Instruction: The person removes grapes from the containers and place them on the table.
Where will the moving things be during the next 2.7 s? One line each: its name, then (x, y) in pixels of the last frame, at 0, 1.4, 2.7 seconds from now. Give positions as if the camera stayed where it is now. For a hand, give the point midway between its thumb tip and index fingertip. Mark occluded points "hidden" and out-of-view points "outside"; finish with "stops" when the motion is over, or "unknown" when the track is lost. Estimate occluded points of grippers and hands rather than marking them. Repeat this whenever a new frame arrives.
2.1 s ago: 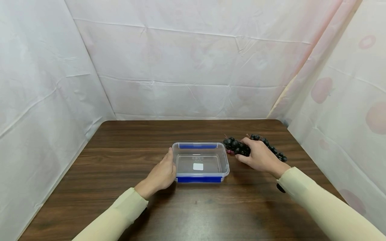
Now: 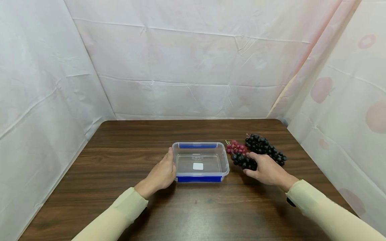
small bunch of black grapes: (244, 161) (244, 169) (243, 171)
right hand: (246, 163) (245, 171) (245, 174)

